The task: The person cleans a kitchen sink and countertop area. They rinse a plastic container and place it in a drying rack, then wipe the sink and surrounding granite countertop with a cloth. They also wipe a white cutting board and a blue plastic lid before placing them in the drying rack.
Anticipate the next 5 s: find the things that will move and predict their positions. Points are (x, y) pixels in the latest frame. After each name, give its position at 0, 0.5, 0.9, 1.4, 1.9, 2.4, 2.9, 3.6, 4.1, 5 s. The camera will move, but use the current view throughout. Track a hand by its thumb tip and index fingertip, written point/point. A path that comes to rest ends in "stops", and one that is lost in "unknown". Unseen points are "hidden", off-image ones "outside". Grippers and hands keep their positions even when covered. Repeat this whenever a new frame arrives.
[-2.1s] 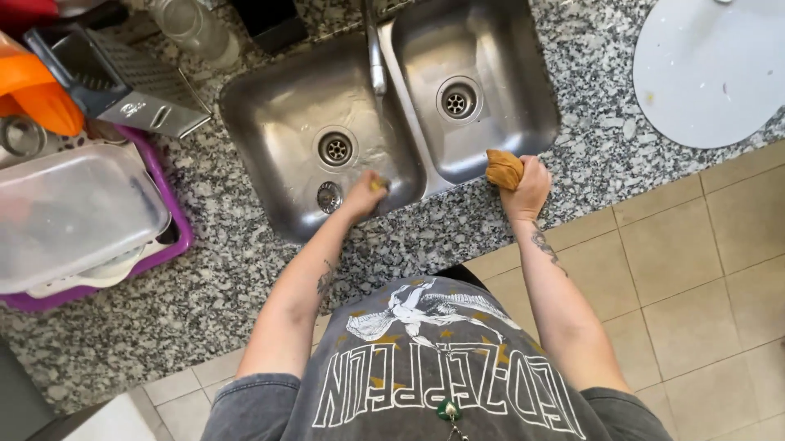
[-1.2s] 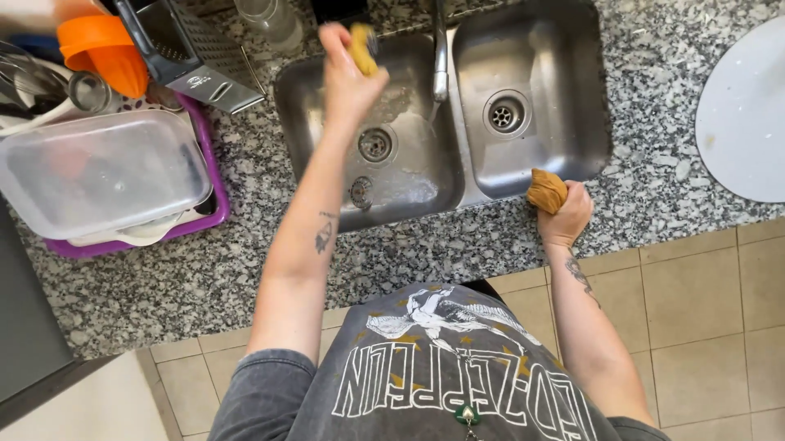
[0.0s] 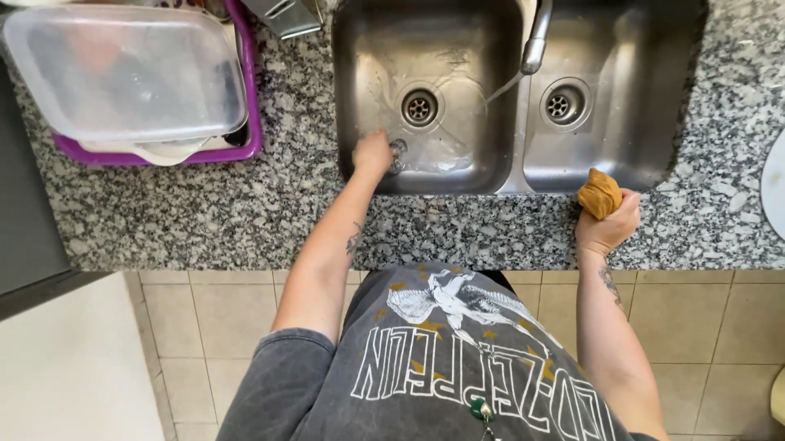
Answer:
orange cleaning cloth: (600, 195) (603, 194) (597, 195) (596, 197) (598, 197) (596, 196) (597, 193) (598, 193) (599, 190) outside
metal sink strainer: (395, 156) (420, 101) (418, 104) (418, 104) (423, 105) (463, 100) (457, 72) (418, 103) (422, 101) (437, 110)
left hand: (397, 144)/(384, 131) (407, 91)/(410, 85) (355, 151)/(352, 158) (386, 183)/(382, 185) (426, 109)/(423, 99) (453, 95)/(445, 93) (443, 74)/(437, 73) (400, 100)/(400, 99) (412, 98)/(403, 95) outside
right hand: (604, 192)/(615, 196) (610, 191)/(617, 195) (608, 189)/(612, 195) (606, 191)/(613, 194) (605, 192)/(616, 194) (600, 191)/(615, 193) (598, 189)/(615, 190) (599, 189)/(616, 190) (601, 180)/(618, 190) outside

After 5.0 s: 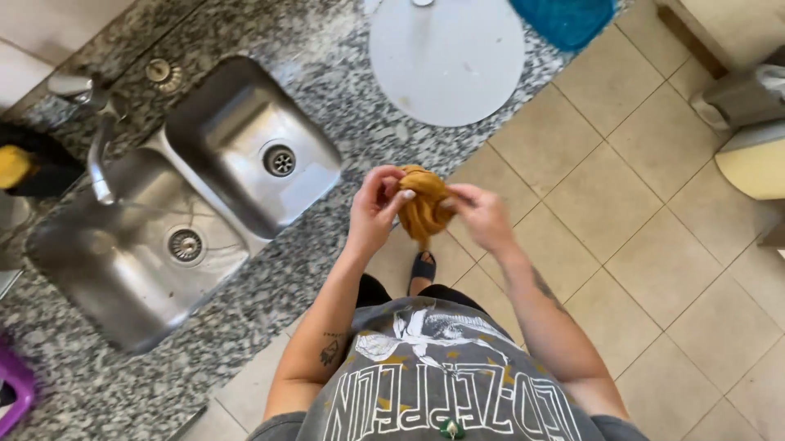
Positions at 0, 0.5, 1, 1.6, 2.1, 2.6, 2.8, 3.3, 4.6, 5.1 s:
orange cleaning cloth: (423, 203) (557, 126) (694, 64) (689, 8) (726, 74) (707, 46) (725, 43) outside (524, 87) (431, 9)
round white cutting board: (446, 51) (446, 51) (446, 51) (446, 51) (446, 51) (446, 51) (446, 51) (446, 51) (461, 87) (455, 100)
white shaker bottle with dark top: (422, 2) (422, 2) outside (615, 57) (671, 49) outside outside hidden hidden hidden
left hand: (410, 194)/(404, 179) (560, 70)/(569, 84) outside (735, 1)/outside outside outside outside (703, 24)/(695, 12) (501, 148)/(517, 159) (512, 147)/(529, 155)
right hand: (441, 202)/(442, 186) (561, 140)/(564, 126) (688, 91)/(683, 77) (653, 40)/(676, 40) (707, 80)/(699, 78) (727, 66)/(715, 62) (760, 52)/(768, 33) (732, 9)/outside (552, 102)/(525, 96) (443, 19)/(429, 30)

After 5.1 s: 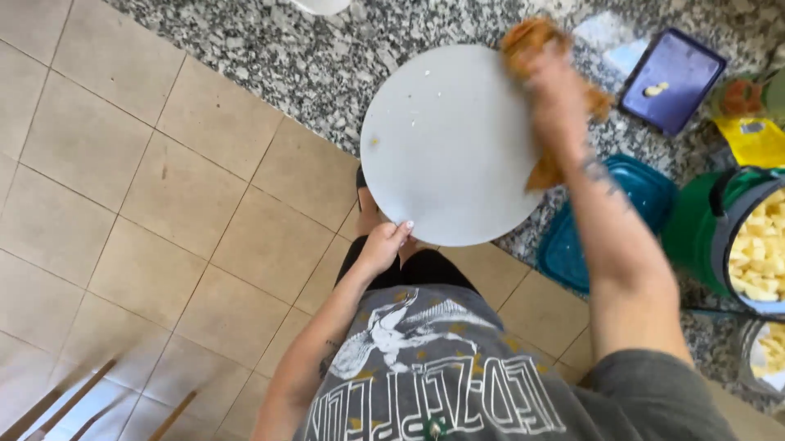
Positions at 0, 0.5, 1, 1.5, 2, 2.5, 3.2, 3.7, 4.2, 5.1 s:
orange cleaning cloth: (540, 61) (405, 164) (553, 67) (472, 92) (512, 240) (562, 131) (492, 63) (462, 97) (507, 233) (460, 240)
round white cutting board: (454, 145) (447, 153) (437, 160) (445, 157) (469, 144) (478, 148) (436, 183) (441, 209) (135, 351) (333, 271)
left hand: (408, 224)/(405, 246) (395, 224)/(397, 244) (391, 228)/(382, 251) (403, 228)/(392, 253) (435, 231)/(428, 253) (438, 234)/(438, 254) (389, 245)/(386, 262) (371, 245)/(367, 261) (112, 322)/(132, 332) (258, 315)/(277, 290)
right hand: (531, 85)/(512, 69) (379, 179)/(346, 170) (610, 20)/(614, 10) (470, 135)/(457, 124) (484, 223)/(480, 214) (541, 135)/(555, 107) (475, 80)/(462, 69) (437, 118)/(427, 112) (518, 239)/(494, 238) (464, 229)/(464, 210)

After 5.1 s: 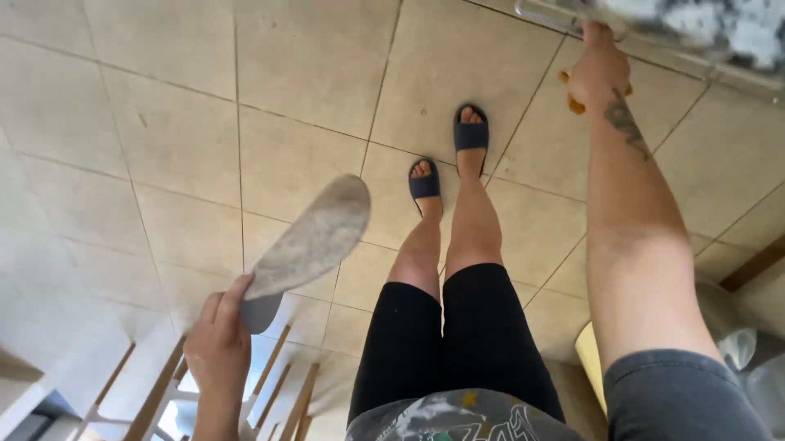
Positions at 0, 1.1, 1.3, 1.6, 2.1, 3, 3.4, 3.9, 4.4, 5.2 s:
orange cleaning cloth: (577, 98) (603, 282) (656, 305) outside outside hidden hidden hidden hidden hidden
round white cutting board: (307, 245) (632, 115) outside outside hidden hidden hidden hidden hidden hidden
white kitchen drawer: (589, 22) (588, 144) (588, 144) (588, 144) (588, 144) hidden hidden hidden hidden hidden
left hand: (228, 321)/(245, 275) (501, 98)/(492, 91) (519, 103)/(501, 94) outside unknown
right hand: (584, 74)/(583, 29) (610, 267)/(614, 253) (667, 293)/(674, 269) outside outside unknown

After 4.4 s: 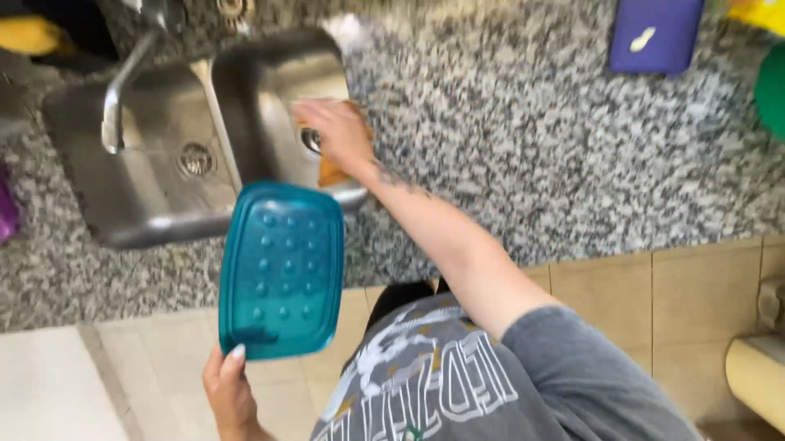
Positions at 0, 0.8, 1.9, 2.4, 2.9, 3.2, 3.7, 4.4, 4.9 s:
orange cleaning cloth: (336, 153) (598, 155) (556, 0) (303, 120) (534, 13) outside (262, 42) outside outside
teal plastic lid: (282, 271) (347, 249) (303, 244) (290, 262) (298, 243) (273, 278) (239, 282) (258, 293) (251, 287)
left hand: (240, 360)/(248, 357) (283, 308)/(290, 297) (264, 324)/(267, 312) (260, 348)/(266, 333) (266, 318)/(275, 303) (257, 356)/(263, 340) (242, 362)/(247, 344) (245, 361)/(256, 346) (238, 352)/(251, 335)
right hand: (325, 127)/(307, 117) (631, 138)/(639, 107) outside (305, 114)/(287, 109) (530, 2)/outside outside (288, 56)/(258, 44) outside outside

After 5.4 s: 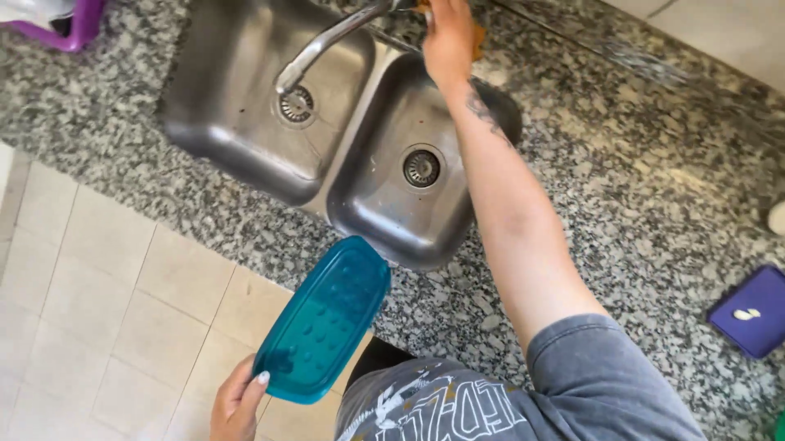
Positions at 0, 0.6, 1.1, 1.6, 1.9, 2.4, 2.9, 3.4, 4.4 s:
orange cleaning cloth: (676, 173) (707, 255) (497, 308) (541, 368) (309, 244) (360, 354) (274, 225) (353, 307) (113, 205)
teal plastic lid: (323, 321) (322, 334) (337, 366) (238, 300) (154, 270) (64, 307) (62, 331) (59, 321) outside
left hand: (263, 365)/(277, 353) (251, 392)/(261, 366) (257, 425)/(265, 398) (140, 339)/(160, 317) (33, 314)/(50, 310) outside outside outside outside

